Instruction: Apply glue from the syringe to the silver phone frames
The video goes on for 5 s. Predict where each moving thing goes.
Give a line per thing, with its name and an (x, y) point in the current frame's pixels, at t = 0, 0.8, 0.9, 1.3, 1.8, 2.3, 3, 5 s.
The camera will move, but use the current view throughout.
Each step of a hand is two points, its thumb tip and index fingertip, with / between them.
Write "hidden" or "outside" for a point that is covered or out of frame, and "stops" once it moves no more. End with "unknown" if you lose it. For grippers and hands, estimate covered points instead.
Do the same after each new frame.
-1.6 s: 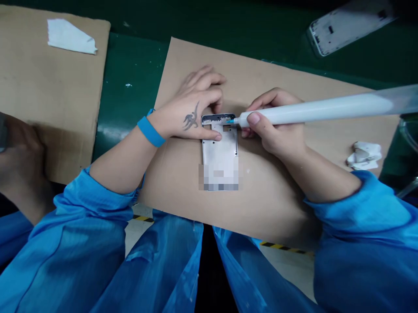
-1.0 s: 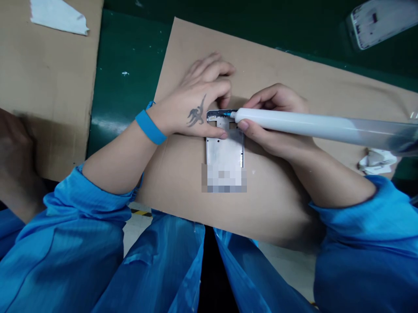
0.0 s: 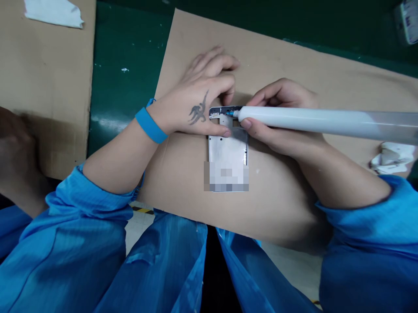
white glue syringe: (327, 122) (323, 120) (323, 119) (321, 118) (322, 115) (321, 114) (317, 113) hidden
left hand: (230, 139)/(223, 108) (228, 135)/(224, 108) (227, 136)/(223, 108) (225, 131)/(227, 109) (226, 130)/(230, 110) (225, 132)/(227, 109) (225, 133)/(226, 108) (200, 84)/(206, 60)
right hand: (237, 121)/(248, 112) (235, 125)/(250, 111) (234, 126)/(251, 112) (240, 118)/(253, 114) (238, 119)/(257, 113) (238, 119)/(257, 110) (237, 116)/(252, 107) unknown

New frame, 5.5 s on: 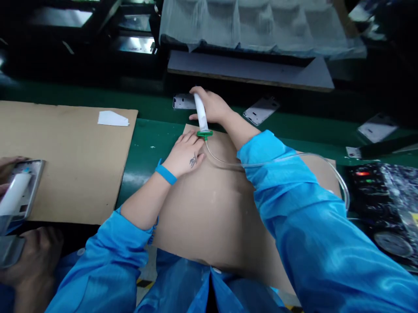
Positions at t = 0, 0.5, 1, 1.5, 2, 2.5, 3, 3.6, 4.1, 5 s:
white glue syringe: (201, 114) (214, 114) (248, 181) (264, 182) (287, 167) (288, 169) (282, 171) (279, 172) stops
silver phone frame: (185, 102) (196, 109) (216, 175) (221, 178) (224, 193) stops
left hand: (202, 154)/(204, 140) (196, 150)/(200, 141) (196, 139)/(204, 130) (211, 168)/(217, 147) (227, 171)/(213, 162) (216, 139)/(202, 113) (219, 179)/(217, 166) stops
right hand: (191, 121)/(189, 94) (205, 120)/(208, 94) (232, 177)/(227, 159) (237, 174)/(232, 152) (234, 169)/(231, 163) (233, 171)/(231, 162) (227, 171)/(233, 165) (227, 171)/(231, 165) (224, 172)/(231, 166) (224, 176)/(232, 168)

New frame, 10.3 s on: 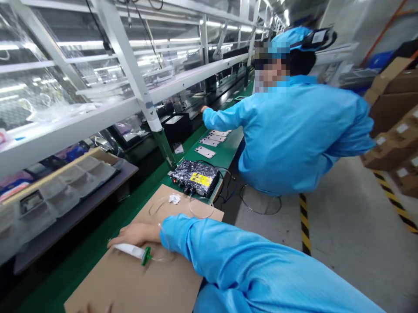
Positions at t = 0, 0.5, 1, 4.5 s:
right hand: (115, 249)/(108, 248) (103, 250)/(110, 247) unknown

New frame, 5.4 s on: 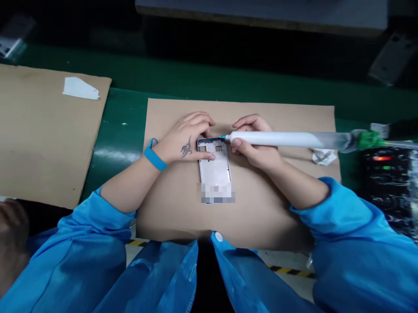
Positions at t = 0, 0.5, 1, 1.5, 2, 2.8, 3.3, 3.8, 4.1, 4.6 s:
white glue syringe: (297, 139) (275, 153) (274, 154) (272, 153) (271, 152) (270, 149) (271, 147) (273, 147) (273, 147) (269, 147)
silver phone frame: (214, 170) (220, 174) stops
right hand: (227, 142)/(232, 131) (213, 153)/(224, 143) (211, 153)/(222, 143) (212, 154)/(223, 144) (211, 158)/(224, 145) (212, 156)/(226, 145) (213, 155)/(227, 145) (216, 151)/(228, 144) stops

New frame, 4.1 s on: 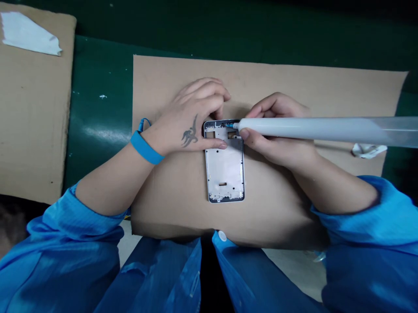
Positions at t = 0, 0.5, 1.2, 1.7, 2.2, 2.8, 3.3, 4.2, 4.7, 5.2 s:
white glue syringe: (327, 130) (319, 130) (310, 133) (316, 131) (280, 139) (148, 30) (107, 7) (209, 22) (254, 102) (234, 157)
silver phone frame: (224, 161) (227, 161) (230, 160) (229, 160) (242, 122) (297, 30) stops
silver phone frame: hidden hidden hidden hidden outside outside outside (185, 1) (218, 74) (201, 143)
left hand: (225, 148)/(218, 125) (228, 148)/(220, 125) (226, 150)/(220, 125) (232, 152)/(222, 126) (191, 96)/(194, 83) (200, 100)/(202, 84) (201, 95)/(197, 72) (189, 92)/(189, 77) (162, 64)/(171, 52) (206, 110)/(197, 87)
right hand: (231, 132)/(246, 124) (229, 134)/(248, 122) (227, 140)/(245, 123) (231, 134)/(252, 122) (244, 111)/(251, 85) (102, 28)/outside outside (199, 38)/outside (231, 96)/(225, 57) (222, 138)/(222, 119)

